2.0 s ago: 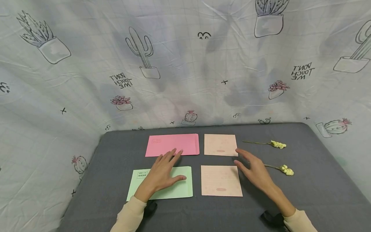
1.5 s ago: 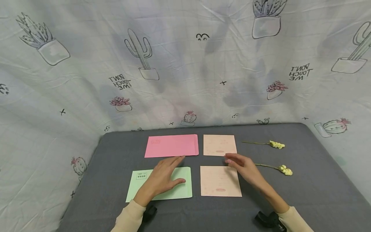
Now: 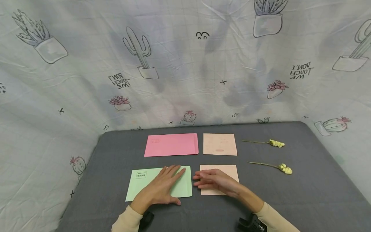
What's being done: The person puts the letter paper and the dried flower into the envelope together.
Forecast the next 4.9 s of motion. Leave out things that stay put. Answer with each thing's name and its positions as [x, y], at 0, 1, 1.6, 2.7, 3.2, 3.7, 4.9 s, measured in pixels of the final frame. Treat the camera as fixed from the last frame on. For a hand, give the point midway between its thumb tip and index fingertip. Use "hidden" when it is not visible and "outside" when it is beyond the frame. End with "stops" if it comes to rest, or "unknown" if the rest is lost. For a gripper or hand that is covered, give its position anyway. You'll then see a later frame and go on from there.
peach letter paper: [220, 180] [220, 180] [220, 180] [220, 180] [220, 180] [220, 177] [209, 173]
right hand: [196, 176] [188, 186] [188, 185] [227, 173] [230, 172] [234, 176] [223, 170]

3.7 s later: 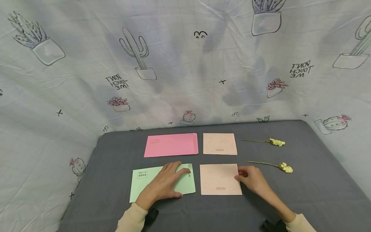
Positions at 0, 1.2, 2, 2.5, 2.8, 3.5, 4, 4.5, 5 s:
peach letter paper: [220, 179] [209, 175] [208, 177] [204, 177] [202, 178] [198, 179] stops
right hand: [234, 177] [224, 171] [221, 171] [218, 170] [217, 170] [211, 173] [205, 179] [202, 182] [200, 184]

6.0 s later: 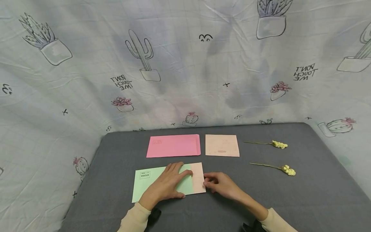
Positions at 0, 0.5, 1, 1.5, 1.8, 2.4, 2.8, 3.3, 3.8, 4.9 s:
light green envelope: [165, 182] [165, 182] [165, 182] [165, 183] [164, 182] [164, 182] [165, 182] [164, 183] [166, 191] hidden
yellow dried flower: [284, 169] [284, 169] [284, 169] [284, 169] [284, 169] [284, 169] [284, 169] [284, 169] [288, 174] [253, 169]
left hand: [188, 187] [187, 187] [188, 187] [188, 187] [187, 187] [187, 187] [187, 187] [186, 187] [190, 195] unknown
right hand: [201, 182] [198, 182] [195, 185] [193, 185] [190, 186] [203, 179] [235, 176] [275, 173] [291, 178] [256, 171]

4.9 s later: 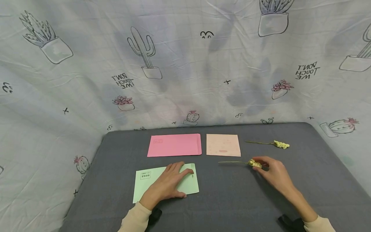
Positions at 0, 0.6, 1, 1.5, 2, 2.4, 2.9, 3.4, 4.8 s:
yellow dried flower: [250, 163] [234, 165] [227, 167] [220, 169] [214, 171] [212, 172] [209, 172] [206, 173] [201, 172]
right hand: [253, 165] [237, 166] [229, 168] [222, 170] [215, 172] [212, 173] [210, 174] [206, 175] [206, 170]

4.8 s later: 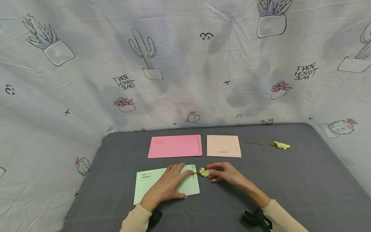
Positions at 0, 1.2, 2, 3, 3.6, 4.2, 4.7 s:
yellow dried flower: [202, 172] [195, 175] [194, 175] hidden hidden hidden hidden
left hand: [189, 187] [189, 187] [190, 185] [191, 185] [192, 178] [193, 150] [193, 151]
right hand: [207, 170] [196, 170] [192, 170] [193, 170] [204, 157] [199, 145] [196, 148]

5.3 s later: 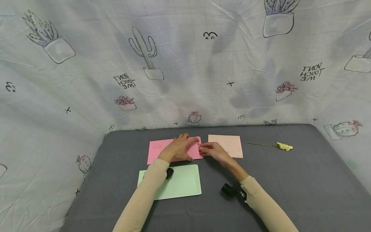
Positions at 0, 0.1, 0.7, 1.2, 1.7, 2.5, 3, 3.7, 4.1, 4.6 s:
peach letter paper: [225, 146] [225, 146] [225, 146] [225, 147] [224, 145] [221, 141] [216, 145] stops
right hand: [199, 148] [202, 147] [231, 139] [234, 141] [239, 136] [237, 136] [229, 138] [228, 138] stops

